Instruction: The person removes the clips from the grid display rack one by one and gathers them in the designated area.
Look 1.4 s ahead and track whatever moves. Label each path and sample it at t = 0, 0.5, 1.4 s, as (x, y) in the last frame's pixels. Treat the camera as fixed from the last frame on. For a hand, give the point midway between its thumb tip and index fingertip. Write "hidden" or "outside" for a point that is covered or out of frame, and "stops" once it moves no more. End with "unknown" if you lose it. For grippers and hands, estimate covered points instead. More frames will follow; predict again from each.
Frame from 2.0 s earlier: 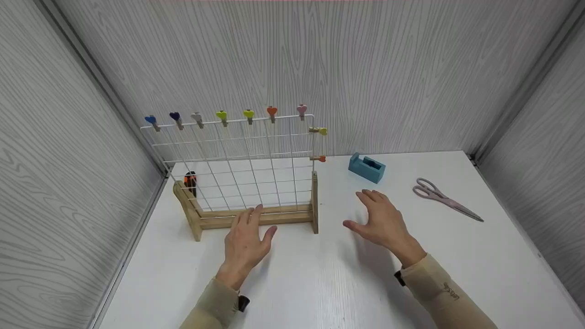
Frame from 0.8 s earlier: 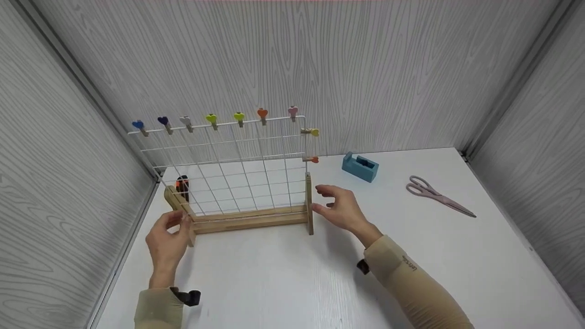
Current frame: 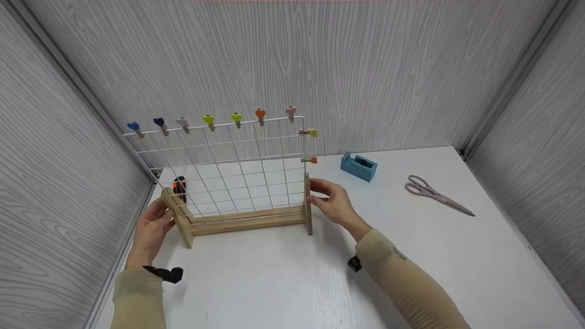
white wire grid rack with wooden base: (238, 177) (238, 178) (253, 174)
blue heart clip: (135, 128) (135, 128) (155, 120)
dark purple heart clip: (161, 124) (161, 124) (181, 116)
white heart clip: (183, 123) (183, 123) (203, 114)
yellow-green heart clip: (209, 122) (209, 122) (228, 112)
right hand: (302, 185) (303, 184) (318, 183)

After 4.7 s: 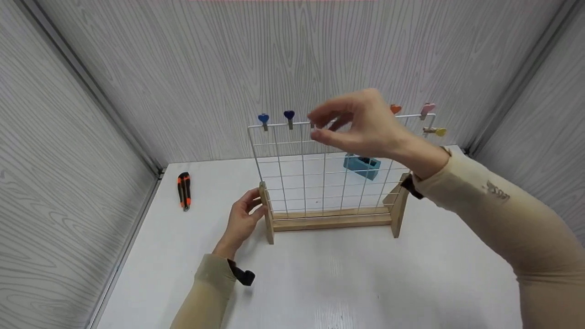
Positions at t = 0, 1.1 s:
right hand: (308, 125) (258, 115)

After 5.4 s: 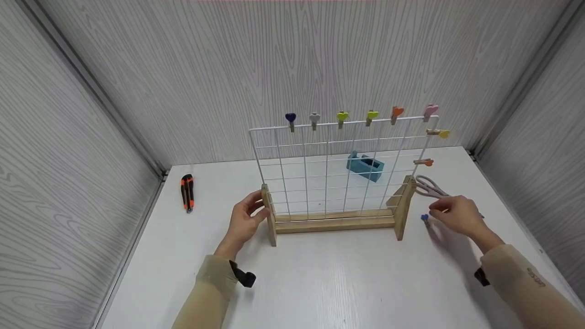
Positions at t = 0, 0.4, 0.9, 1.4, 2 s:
right hand: (425, 206) (417, 203) (385, 198) (351, 177) (305, 137)

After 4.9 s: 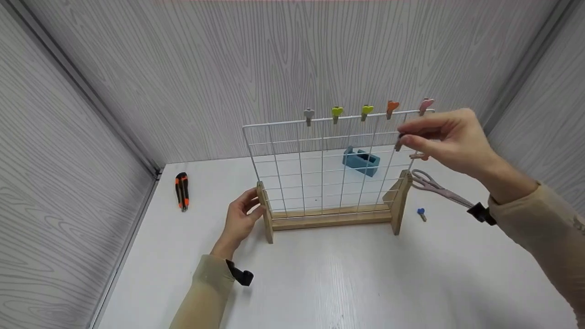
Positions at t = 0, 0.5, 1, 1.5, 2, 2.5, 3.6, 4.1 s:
dark purple heart clip: (399, 141) (441, 169) (438, 204) (434, 213) stops
right hand: (398, 134) (436, 165) (431, 196) (428, 207) (429, 207) (434, 198) (385, 179) (347, 133)

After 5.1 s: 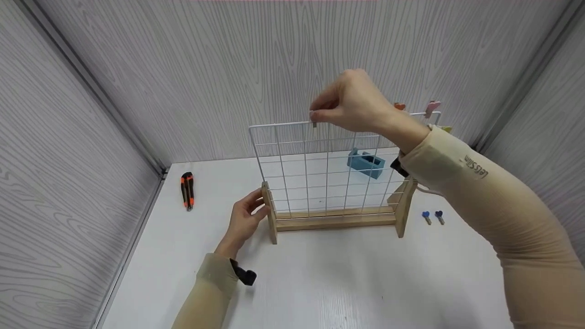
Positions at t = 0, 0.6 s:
right hand: (307, 112) (313, 102)

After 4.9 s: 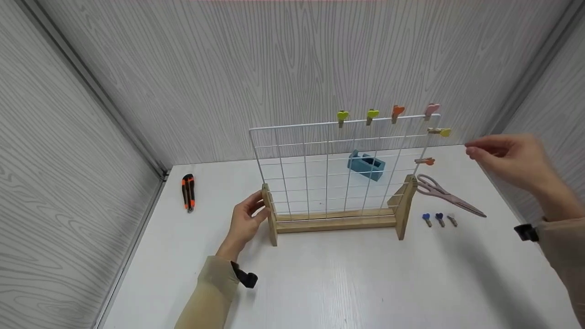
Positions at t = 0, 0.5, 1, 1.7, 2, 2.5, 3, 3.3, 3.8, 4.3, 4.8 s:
yellow-green heart clip: (342, 117) (342, 117) (342, 117) (338, 118) (339, 114) (369, 124) (412, 158) (439, 173) (469, 207) (465, 218) (465, 219)
right hand: (462, 146) (426, 107) (360, 100) (332, 112) (334, 108) (369, 118) (410, 152) (435, 168) (463, 199) (463, 212) (463, 212)

